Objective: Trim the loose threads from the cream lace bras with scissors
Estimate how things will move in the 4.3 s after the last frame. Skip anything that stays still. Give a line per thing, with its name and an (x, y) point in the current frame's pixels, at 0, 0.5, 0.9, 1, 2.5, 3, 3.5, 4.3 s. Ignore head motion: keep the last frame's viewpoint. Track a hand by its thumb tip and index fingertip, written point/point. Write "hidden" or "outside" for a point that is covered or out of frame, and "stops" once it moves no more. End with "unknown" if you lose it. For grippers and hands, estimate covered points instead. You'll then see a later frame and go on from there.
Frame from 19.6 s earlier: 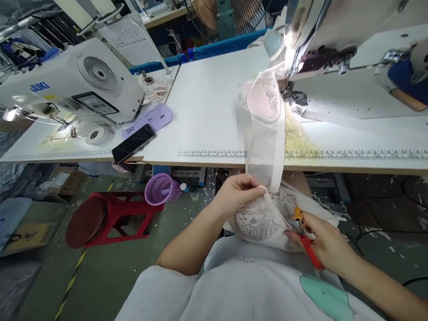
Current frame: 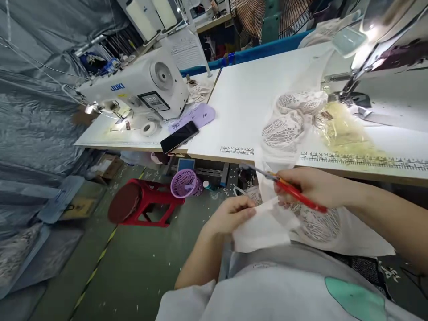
red and yellow scissors: (282, 184) (302, 176) (299, 174) (292, 175) (286, 181) (326, 233) (317, 227) (342, 207)
cream lace bra: (288, 225) (306, 219) (310, 218) (310, 218) (315, 220) (295, 211) (289, 217) (295, 220)
left hand: (258, 209)/(250, 216) (283, 197)/(266, 205) (285, 196)/(265, 204) (286, 197)/(264, 204) (299, 199)/(289, 203) (286, 192)/(279, 198) (284, 196)/(278, 205) (299, 204)/(293, 199)
right hand: (276, 201)/(283, 194) (302, 196)/(307, 190) (294, 190)/(308, 186) (294, 190)/(312, 183) (298, 193)/(307, 187) (331, 262)/(333, 251) (305, 239)/(322, 244) (315, 216)/(323, 211)

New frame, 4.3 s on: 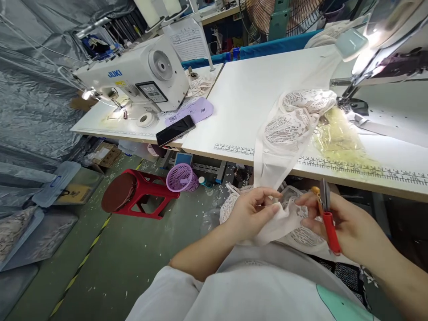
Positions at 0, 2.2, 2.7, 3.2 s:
red and yellow scissors: (326, 214) hidden (341, 246) (356, 260)
cream lace bra: (280, 223) (295, 235) (287, 232) (287, 237)
left hand: (284, 207)/(280, 202) (316, 242)/(312, 242) (271, 211)/(271, 214) (268, 204)/(266, 204)

